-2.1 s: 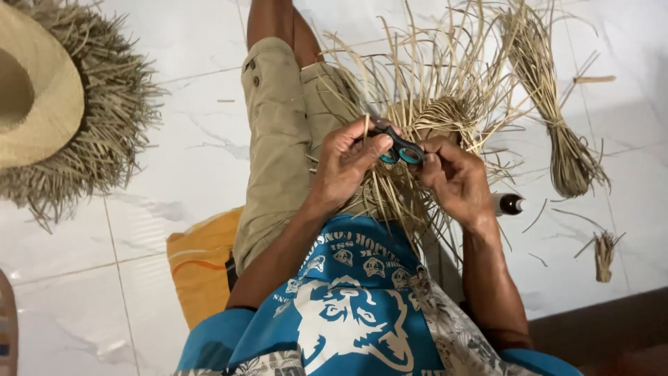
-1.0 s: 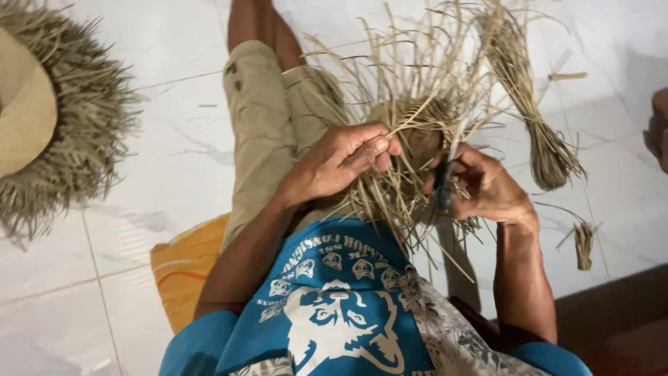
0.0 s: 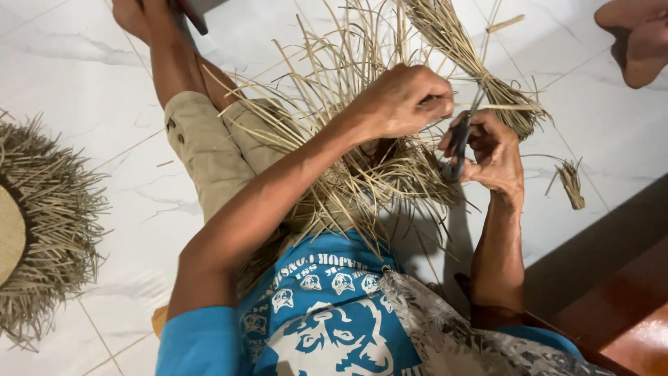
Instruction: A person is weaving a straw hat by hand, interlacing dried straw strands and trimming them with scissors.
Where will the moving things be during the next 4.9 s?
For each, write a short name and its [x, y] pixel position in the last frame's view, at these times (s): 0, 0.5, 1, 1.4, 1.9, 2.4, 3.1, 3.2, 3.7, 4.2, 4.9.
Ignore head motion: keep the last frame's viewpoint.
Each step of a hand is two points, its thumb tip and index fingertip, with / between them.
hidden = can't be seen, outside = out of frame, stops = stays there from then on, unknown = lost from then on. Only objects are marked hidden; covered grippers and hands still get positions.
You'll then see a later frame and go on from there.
black and teal scissors: [462, 131] [470, 131] [477, 128] [450, 114] [409, 120] [380, 144] [318, 123] [322, 122] [361, 146] [362, 152] [508, 118]
single straw strand: [501, 107] [511, 94] [482, 100] [439, 97] [374, 92] [291, 86] [374, 95] [359, 104] [346, 113] [375, 89] [321, 118]
left hand: [443, 109]/[442, 114] [453, 101]/[450, 111] [464, 105]/[457, 115] [416, 58]/[413, 70] [371, 102]/[374, 108] [314, 95]/[333, 77] [278, 107]/[277, 116] [278, 109]/[279, 117] [252, 111]/[253, 118] [319, 145]/[322, 148] [166, 157]/[178, 167]
right hand: [447, 166]/[456, 124] [456, 171]/[464, 127] [462, 156]/[473, 125] [443, 133]/[459, 93] [412, 116]/[409, 101] [384, 136]/[385, 124] [296, 116]/[296, 126] [301, 114]/[302, 135] [361, 104]/[357, 126] [342, 132]/[347, 153] [537, 72]/[528, 82]

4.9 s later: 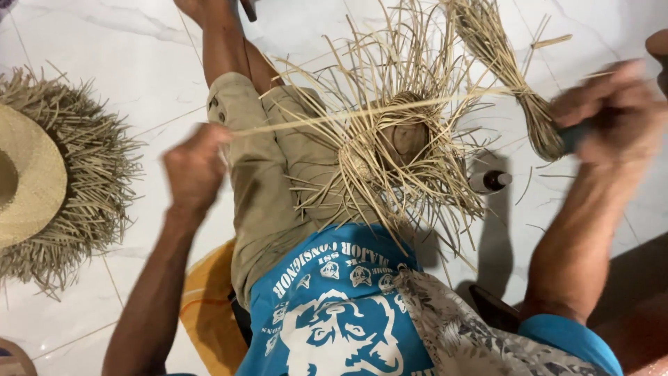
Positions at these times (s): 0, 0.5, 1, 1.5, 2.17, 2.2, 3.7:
black and teal scissors: [574, 134] [373, 164] [381, 164] [501, 140] [369, 121] [372, 119] [436, 172]
single straw strand: [381, 110] [391, 109] [401, 109] [357, 105] [362, 75] [365, 70] [435, 131]
left hand: [222, 128]/[230, 139] [336, 106]/[349, 96] [353, 129]/[346, 135] [205, 126]/[220, 128] [373, 95]/[376, 109] [372, 90]/[376, 105] [420, 148]/[435, 147]
right hand: [615, 90]/[604, 99] [361, 133]/[355, 135] [374, 131]/[374, 145] [517, 96]/[514, 113] [400, 121]/[400, 112] [400, 124]/[402, 113] [416, 210]/[400, 185]

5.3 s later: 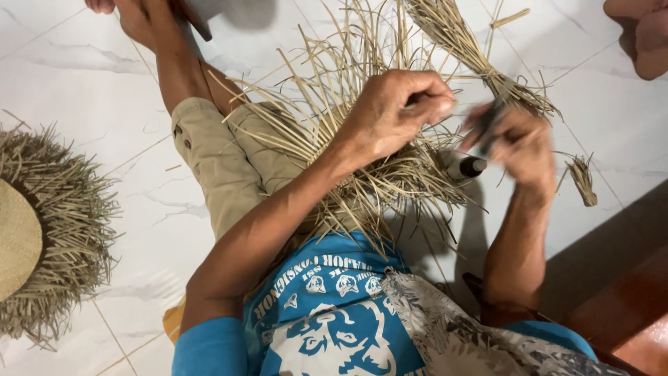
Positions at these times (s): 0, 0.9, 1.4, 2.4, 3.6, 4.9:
black and teal scissors: [488, 120] [477, 168] stops
partly woven straw hat: [381, 146] [381, 146] [381, 146] [340, 128] [348, 128] [335, 134]
single straw strand: [459, 113] [433, 61] [357, 81] [303, 142] [327, 121] hidden
left hand: [448, 110]/[445, 108] [427, 70]/[407, 78] [316, 109]/[296, 121] [264, 175]/[268, 174] [313, 135]/[310, 138] [314, 144]/[310, 137]
right hand: [481, 149]/[485, 128] [457, 66]/[450, 35] unknown

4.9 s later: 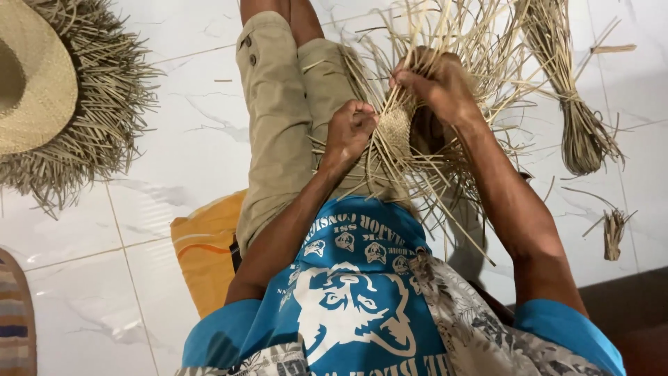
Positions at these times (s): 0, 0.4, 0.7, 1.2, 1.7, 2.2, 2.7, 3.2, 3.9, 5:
partly woven straw hat: [423, 120] [433, 116] [439, 115] [445, 117] [448, 116] [451, 117] [463, 117] [463, 120] [466, 119] [464, 126]
left hand: [373, 123]/[371, 115] [374, 121]/[371, 113] [380, 124]/[377, 113] [377, 121]/[379, 113] [379, 117]/[381, 117] [382, 121]/[382, 121] [387, 119]/[382, 123] [389, 117]/[388, 121] [393, 108]/[393, 115] [401, 118]/[399, 106]
right hand: [389, 89]/[395, 89] [392, 98]/[385, 106] [391, 127]/[385, 110] [387, 112]/[388, 113] [386, 131]/[388, 120] [389, 105]/[395, 95] [399, 98]/[400, 90] [396, 128]/[397, 118] [396, 136]/[399, 123] [414, 100]/[417, 83]

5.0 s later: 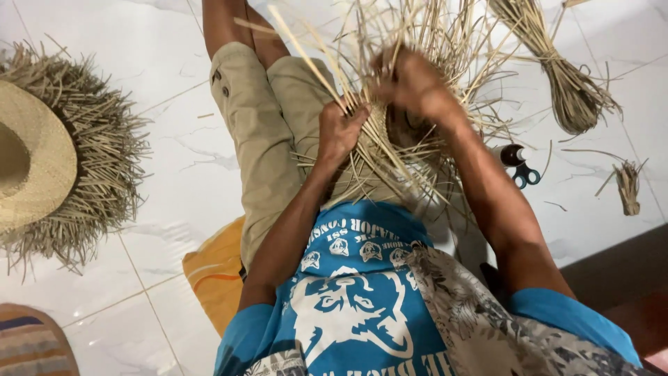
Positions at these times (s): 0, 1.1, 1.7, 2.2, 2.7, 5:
left hand: [369, 110]/[365, 99] [357, 124]/[346, 124] [364, 111]/[356, 109] [372, 107]/[365, 110] [368, 107]/[357, 118] [363, 84]/[344, 108]
right hand: [378, 90]/[377, 72] [405, 102]/[378, 95] [389, 103]/[384, 107] [384, 90]/[383, 83] [391, 104]/[387, 103] [359, 145]/[359, 160]

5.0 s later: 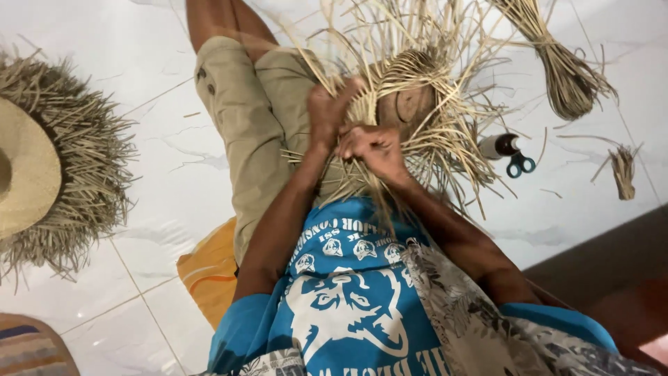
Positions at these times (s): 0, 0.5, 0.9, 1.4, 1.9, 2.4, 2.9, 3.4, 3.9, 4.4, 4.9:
long tied straw bundle: [541, 40] [541, 40] [534, 49] [497, 40] [555, 9] outside outside outside outside [559, 45] [541, 36]
partly woven straw hat: [399, 102] [381, 108] stops
single straw strand: hidden hidden hidden hidden hidden hidden hidden [481, 64] [412, 77] [240, 42] [268, 53]
left hand: [351, 82]/[333, 108] [160, 90]/[170, 92] [190, 124]/[193, 121] [190, 115]/[195, 116] [170, 117]/[172, 116] [461, 143]/[470, 126] [469, 100]/[475, 84] [461, 92]/[469, 86] [315, 139]/[319, 117] [204, 119]/[206, 120] [221, 129]/[219, 135]
right hand: [349, 144]/[350, 159] [502, 87]/[503, 84] [544, 116]/[591, 91] [538, 49]/[544, 50] [558, 12]/[557, 19] outside outside outside outside [565, 31]/[565, 37] [332, 78]/[331, 69]

